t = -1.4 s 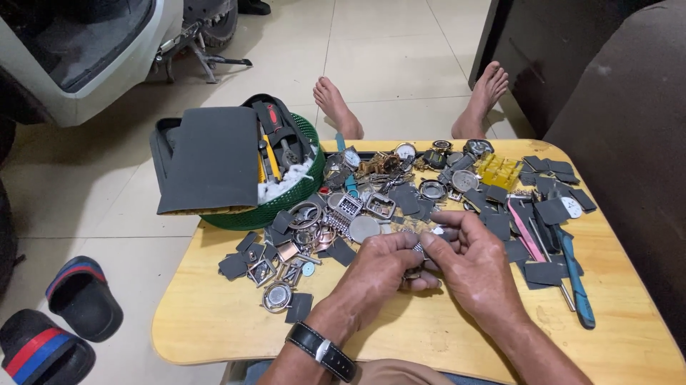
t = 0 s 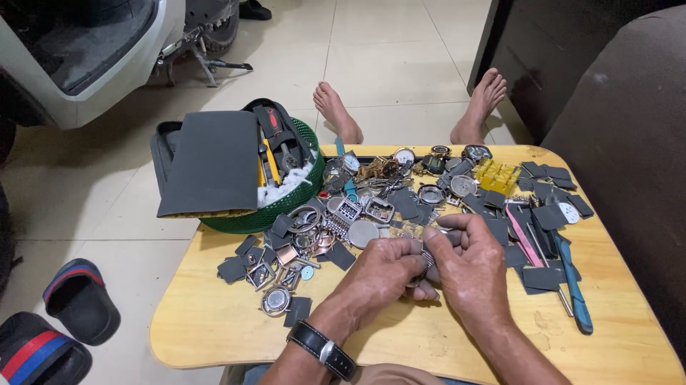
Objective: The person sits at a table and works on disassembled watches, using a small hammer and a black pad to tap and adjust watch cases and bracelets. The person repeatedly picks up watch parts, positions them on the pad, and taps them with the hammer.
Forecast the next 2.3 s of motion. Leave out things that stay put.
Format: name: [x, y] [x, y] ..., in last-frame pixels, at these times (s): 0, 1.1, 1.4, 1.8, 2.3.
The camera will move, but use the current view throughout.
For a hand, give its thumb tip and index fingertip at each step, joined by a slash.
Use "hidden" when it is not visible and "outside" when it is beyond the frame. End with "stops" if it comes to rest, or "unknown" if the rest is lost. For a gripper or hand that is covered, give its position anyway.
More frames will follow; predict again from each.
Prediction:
left hand: [424, 265]/[436, 267] [427, 260]/[441, 262] [428, 259]/[440, 260] [425, 247]/[429, 262] [426, 255]/[436, 261]
right hand: [427, 237]/[438, 222] [438, 230]/[451, 216] [436, 228]/[446, 218] [430, 238]/[437, 230] [431, 240]/[431, 231]

